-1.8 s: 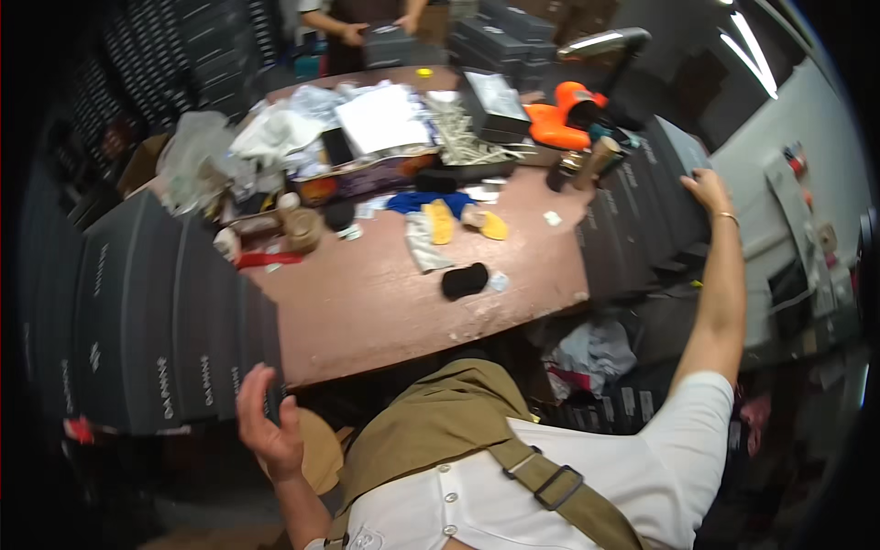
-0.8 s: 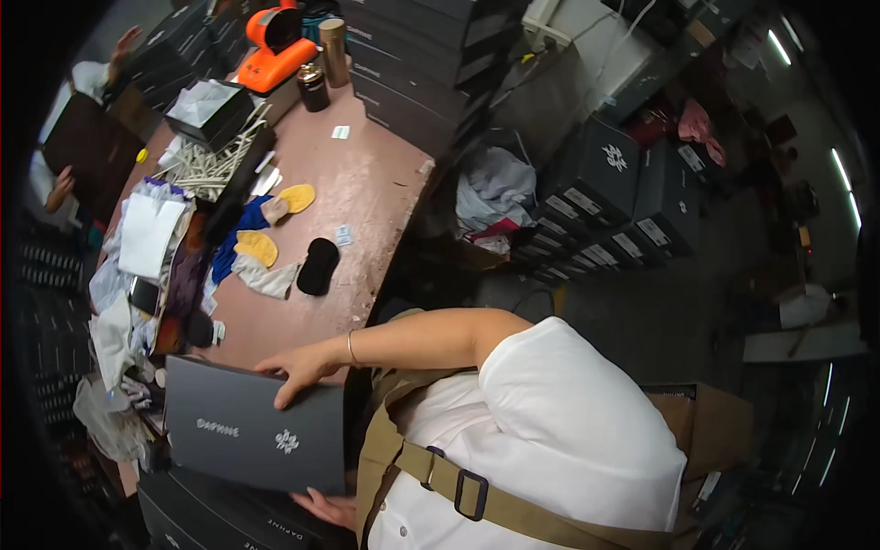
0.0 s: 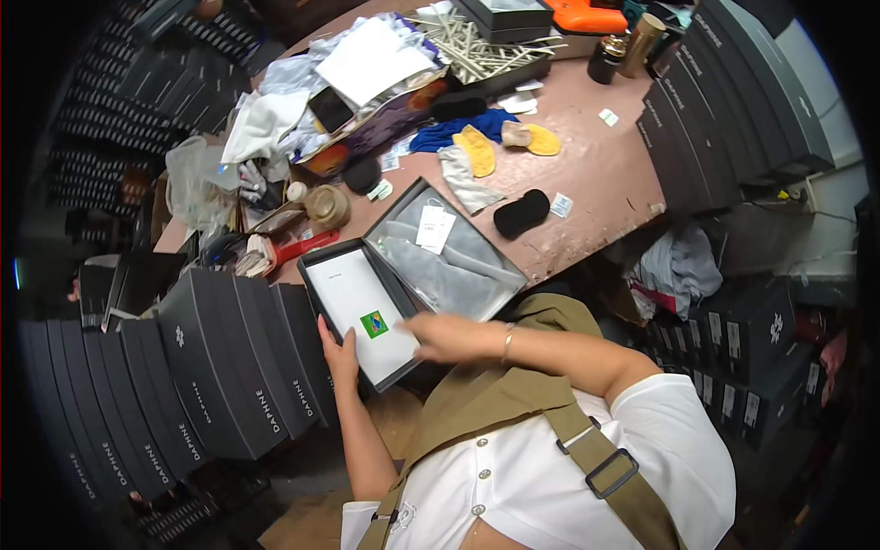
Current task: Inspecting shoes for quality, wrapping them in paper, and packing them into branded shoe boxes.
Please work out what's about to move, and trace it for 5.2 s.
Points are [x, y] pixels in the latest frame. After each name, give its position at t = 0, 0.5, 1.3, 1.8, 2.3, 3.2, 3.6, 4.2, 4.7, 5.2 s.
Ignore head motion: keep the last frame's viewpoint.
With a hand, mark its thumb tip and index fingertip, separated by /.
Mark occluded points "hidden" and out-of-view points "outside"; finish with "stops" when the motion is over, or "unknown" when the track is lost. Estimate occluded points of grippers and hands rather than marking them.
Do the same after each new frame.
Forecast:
black heeled loafer: hidden hidden hidden hidden [388, 232] [446, 235] [408, 329] [410, 325] [413, 329] [421, 338]
white translucent shoe bag: [440, 268] [447, 268] [425, 194] [412, 252] [411, 314] [365, 284] [343, 287] stops
crumpled paper stuffing wad: hidden hidden hidden hidden hidden [431, 231] [394, 327] [417, 278] [405, 213] [405, 213]
left hand: [353, 329]/[321, 315] [437, 245]/[439, 226] [434, 243]/[435, 232] [394, 287]/[419, 265] [384, 330]/[408, 295] [393, 321]/[384, 304] [361, 305]/[390, 284] [356, 310]/[384, 296] [359, 302]/[391, 288] [364, 316]/[389, 301]
right hand: [418, 354]/[398, 325] [484, 251]/[475, 242] [449, 168]/[444, 161] [433, 249]/[443, 202] [482, 380]/[485, 366] [485, 247]/[488, 216] [459, 353]/[442, 328] [452, 295]/[437, 276] [418, 334]/[408, 328] [430, 344]/[425, 340]

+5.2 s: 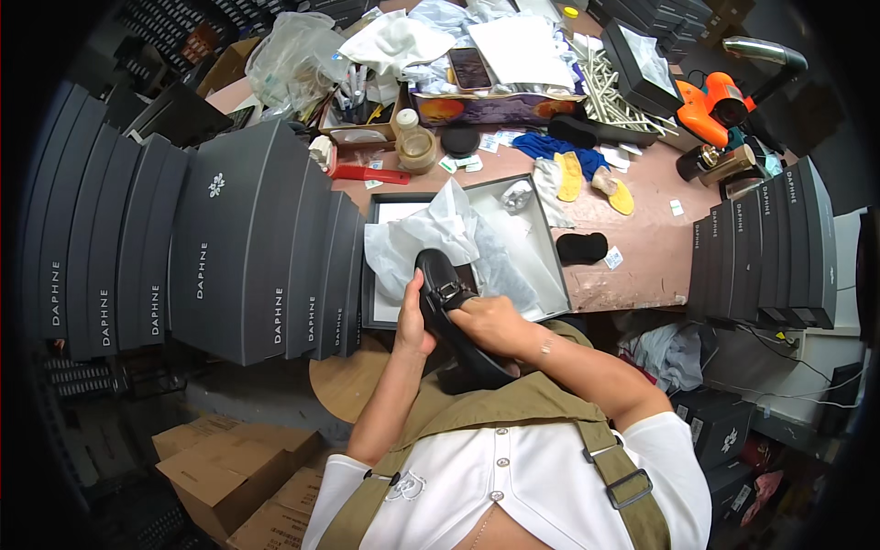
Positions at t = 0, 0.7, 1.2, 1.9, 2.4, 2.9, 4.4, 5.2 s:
black heeled loafer: [457, 316] [414, 267] [442, 279] [504, 377] [517, 410] [520, 393] [435, 315] [475, 314]
white cardboard toe insert: hidden [539, 254] [539, 254] [539, 254] [539, 254] [539, 254] [531, 249] [479, 333]
left hand: [409, 270]/[438, 268] [384, 294]/[403, 228] [401, 313]/[432, 235] [479, 438]/[482, 383] [483, 489]/[493, 431] [468, 502]/[472, 463] [386, 235]/[424, 234] [427, 293]/[471, 284]
right hand: [464, 326]/[461, 320] [464, 296]/[431, 278] [472, 285]/[440, 264] [557, 389]/[473, 356] [565, 453]/[483, 411] [558, 432]/[474, 426] [547, 292]/[532, 255] [508, 363]/[494, 347]

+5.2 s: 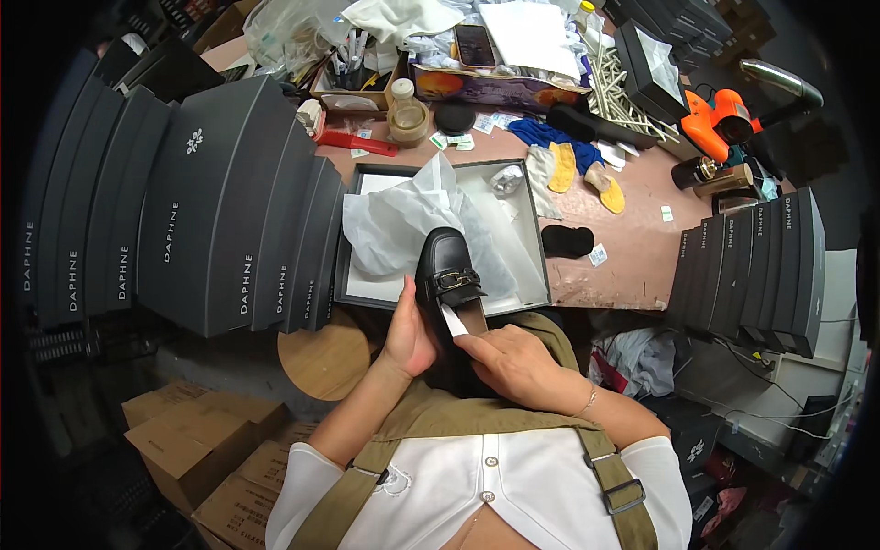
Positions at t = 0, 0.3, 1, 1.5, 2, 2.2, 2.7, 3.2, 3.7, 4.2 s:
black heeled loafer: [451, 300] [445, 306] [446, 309] [450, 301] [446, 296] [453, 300] [455, 297] [448, 291] [389, 283] [402, 288]
crumpled paper stuffing wad: [506, 180] [506, 180] [502, 179] [460, 296] [450, 297] [456, 313] [457, 304] hidden hidden hidden
left hand: [404, 274]/[449, 269] [401, 282]/[449, 274] [435, 303]/[445, 289] [440, 292]/[437, 276] [445, 295]/[444, 274] [447, 299]/[445, 277] [463, 314]/[449, 275] [457, 318]/[451, 282] [387, 267]/[428, 247] [401, 265]/[424, 245]
right hand: [482, 354]/[468, 337] [481, 348]/[469, 328] [521, 188]/[513, 171] [473, 312]/[463, 285] [466, 313]/[450, 290] [475, 322]/[454, 305] [470, 305]/[477, 239] [463, 280]/[456, 219] [460, 364]/[448, 300] [462, 342]/[446, 309]

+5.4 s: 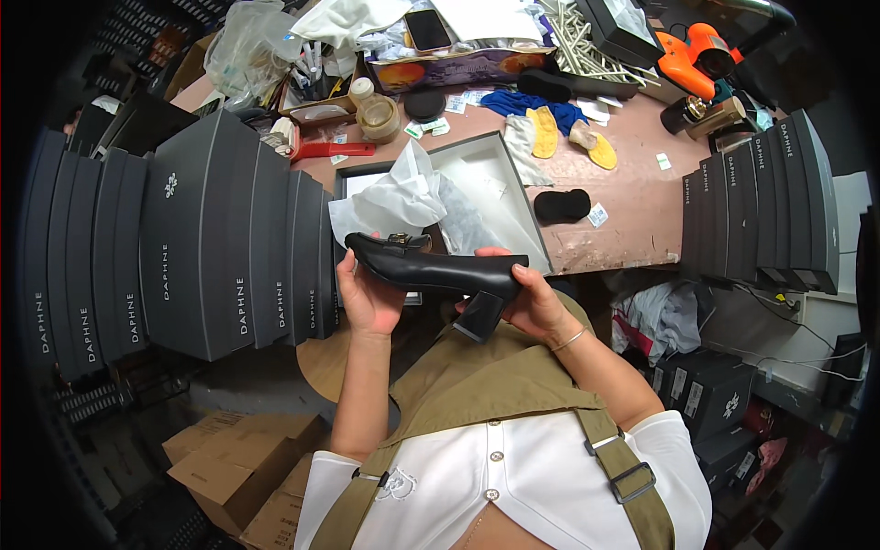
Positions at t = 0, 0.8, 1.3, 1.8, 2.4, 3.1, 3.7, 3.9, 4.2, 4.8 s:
black heeled loafer: [440, 272] [436, 167] [407, 158] [329, 210] [368, 206] [361, 232] [344, 210] stops
white translucent shoe bag: [474, 220] [474, 220] [474, 220] [474, 220] [474, 220] [460, 213] [413, 234] [438, 216] [412, 236] [438, 265]
black polishing sponge: [561, 206] [555, 208] [456, 266] [420, 324] [433, 264] [568, 207] stops
left hand: [346, 250]/[378, 233] [421, 226]/[423, 217] [412, 226]/[403, 211] [373, 233]/[373, 212] [350, 230]/[384, 210] [365, 238]/[343, 219] [384, 223]/[404, 209] [351, 226]/[386, 203] [322, 233]/[359, 203] [337, 229]/[373, 209]
right hand: [518, 265]/[477, 254] [561, 212]/[557, 189] [472, 301]/[454, 275] [447, 323]/[425, 301] [455, 299]/[433, 278] [472, 255]/[483, 230] [463, 242]/[461, 223] [410, 324]/[395, 301] [529, 216]/[531, 165] [497, 289]/[488, 260]

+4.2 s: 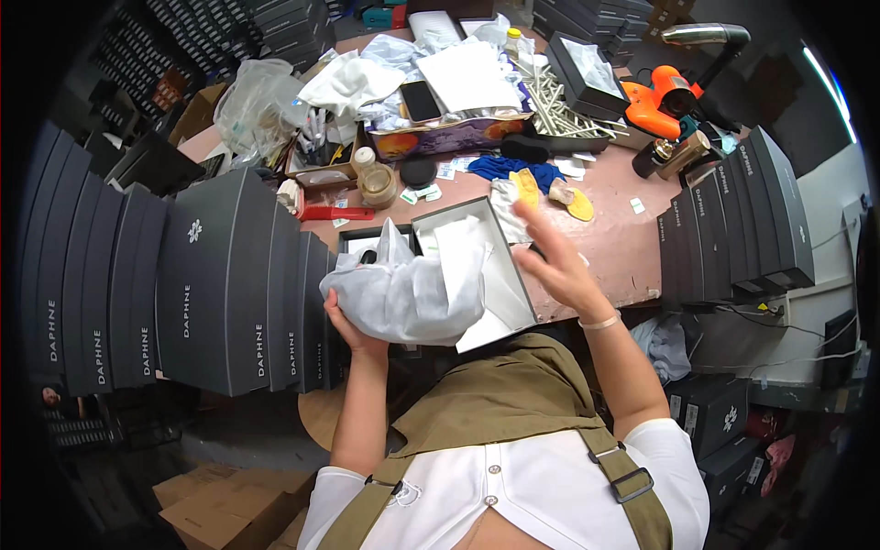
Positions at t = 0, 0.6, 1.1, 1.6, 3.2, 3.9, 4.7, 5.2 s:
black heeled loafer: hidden hidden hidden [563, 311] [442, 344] [375, 300] [394, 337] [462, 407]
white translucent shoe bag: [410, 294] [435, 318] [483, 331] [447, 274] stops
left hand: [329, 293]/[360, 266] [342, 290]/[373, 271] [419, 322]/[423, 299] [334, 233]/[348, 223] [383, 298]/[415, 286] [332, 303]/[358, 261] [378, 417]/[366, 295] [432, 521]/[404, 509]
right hand: [510, 269]/[509, 225] [488, 335]/[478, 311] [542, 343]/[530, 311] [583, 329]/[579, 293] [429, 329]/[432, 324] [420, 328]/[407, 323] [443, 298]/[385, 306] [482, 497]/[432, 490]

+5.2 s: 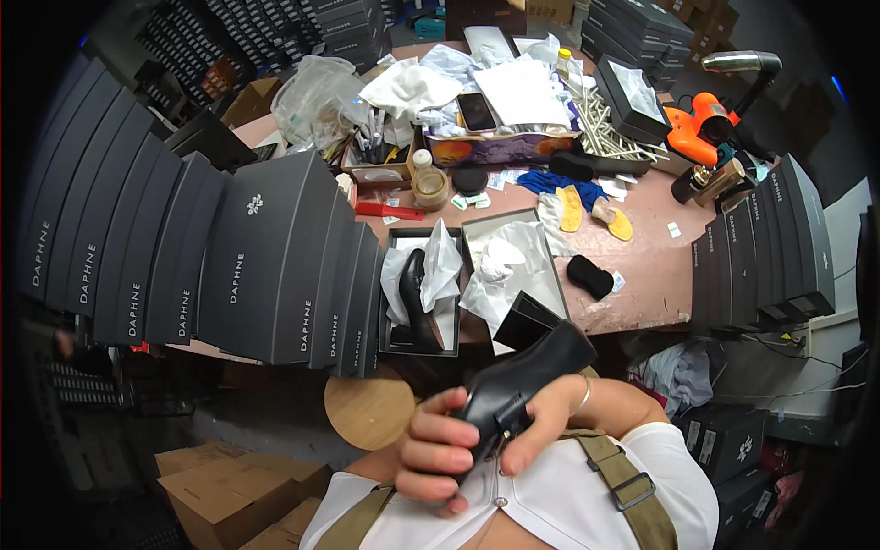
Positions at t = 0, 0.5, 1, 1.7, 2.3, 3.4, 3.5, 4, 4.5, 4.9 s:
black heeled loafer: [516, 385] [515, 405] [503, 400] [439, 342] [470, 352] [471, 346] [471, 345] [479, 340] [481, 332] [484, 326]
crumpled paper stuffing wad: [494, 269] [494, 269] [494, 269] [494, 269] [494, 269] [498, 266] [498, 265] [484, 334] hidden hidden
left hand: [465, 500]/[443, 482] [467, 524]/[455, 515] [480, 471]/[468, 428] [395, 308]/[414, 285] [437, 320]/[474, 318] [432, 317]/[478, 315] [431, 318]/[476, 316] [451, 314]/[474, 310] [475, 333]/[482, 316] [488, 339]/[483, 319]
right hand: [523, 476]/[472, 466] [554, 508]/[469, 491] [532, 417]/[476, 418] [510, 373]/[490, 369] [537, 336]/[530, 325] [522, 280]/[504, 248] [517, 278]/[504, 249] [489, 346]/[491, 325] [494, 337]/[493, 271] [495, 317]/[485, 262]

